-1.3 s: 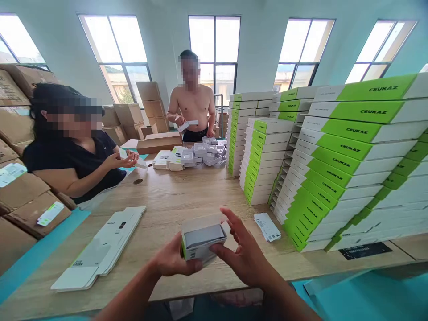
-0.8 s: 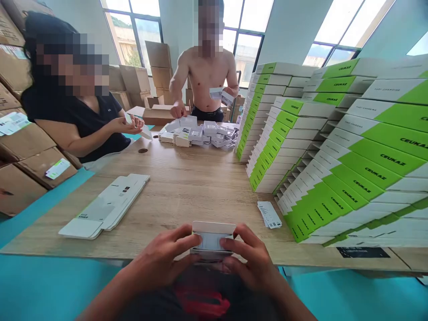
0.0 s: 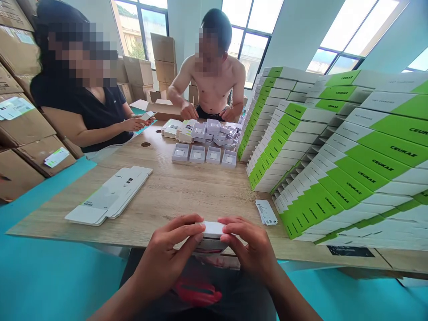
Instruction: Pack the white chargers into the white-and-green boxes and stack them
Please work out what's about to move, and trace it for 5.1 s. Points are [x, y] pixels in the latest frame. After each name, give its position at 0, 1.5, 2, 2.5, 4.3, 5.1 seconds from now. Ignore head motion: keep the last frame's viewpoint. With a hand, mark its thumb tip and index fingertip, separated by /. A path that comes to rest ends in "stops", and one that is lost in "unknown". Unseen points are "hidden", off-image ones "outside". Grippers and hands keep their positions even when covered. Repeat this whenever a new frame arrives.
white-and-green box: [213, 234] [311, 101] stops
white-and-green box: [146, 117] [146, 117] [146, 117] [151, 147] [203, 181] [197, 187]
white printed card: [266, 211] [266, 211] [266, 211] [266, 211] [253, 201] hidden
right hand: [222, 237]/[221, 235] [252, 140]/[255, 130] [232, 227]/[229, 225] [231, 227]/[228, 224] [260, 203]/[252, 208] [210, 174]/[212, 187]

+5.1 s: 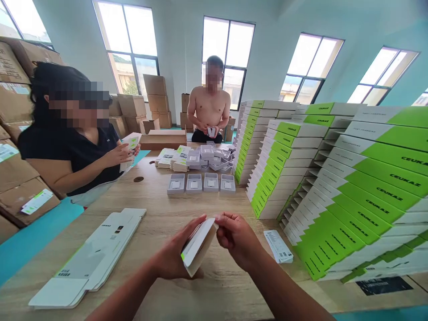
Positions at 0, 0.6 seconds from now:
white-and-green box: [199, 245] [171, 217]
white charger in plastic tray: [228, 184] [223, 205]
left hand: [198, 274]/[202, 217] [183, 244]/[187, 207]
right hand: [212, 217]/[216, 232] [216, 228]/[215, 215]

